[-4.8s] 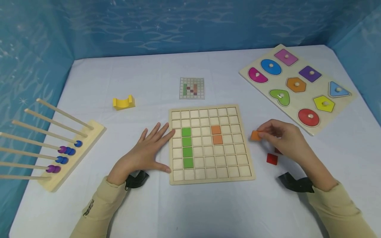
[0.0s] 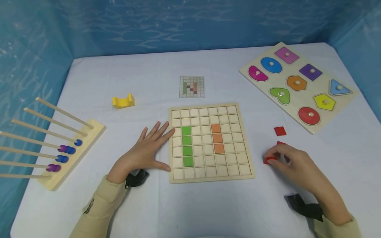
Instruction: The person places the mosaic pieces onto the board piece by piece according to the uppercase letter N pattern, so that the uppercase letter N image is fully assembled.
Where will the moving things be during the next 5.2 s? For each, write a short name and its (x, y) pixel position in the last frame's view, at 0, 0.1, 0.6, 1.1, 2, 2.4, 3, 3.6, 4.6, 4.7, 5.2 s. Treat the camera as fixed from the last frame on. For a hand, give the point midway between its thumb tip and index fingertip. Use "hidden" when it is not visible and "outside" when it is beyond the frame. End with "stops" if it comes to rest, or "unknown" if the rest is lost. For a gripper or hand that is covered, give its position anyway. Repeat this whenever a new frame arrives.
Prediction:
red square tile: (269, 159) (269, 157) (234, 151) (221, 158) stops
red square tile: (280, 143) (280, 143) (280, 143) (280, 143) (280, 143) (280, 143) (281, 146) (281, 148) (216, 141) (213, 142) (208, 147)
right hand: (272, 161) (271, 158) (242, 149) (229, 155) (247, 145) (280, 142) (287, 148) (287, 149) (225, 139) (223, 140) (217, 146)

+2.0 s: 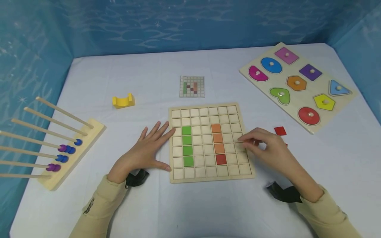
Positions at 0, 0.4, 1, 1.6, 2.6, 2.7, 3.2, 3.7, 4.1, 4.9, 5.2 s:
red square tile: (286, 145) (286, 145) (282, 146) (281, 148) (217, 141) (213, 142) (209, 147) stops
right hand: (247, 145) (280, 142) (287, 148) (287, 149) (226, 139) (223, 140) (217, 145) (216, 147) (241, 134) (285, 133) (285, 134)

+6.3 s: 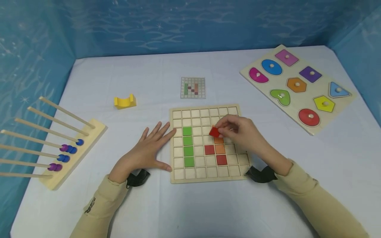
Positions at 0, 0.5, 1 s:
red square tile: (214, 132) (199, 138) (198, 139)
right hand: (224, 130) (208, 136) (205, 135)

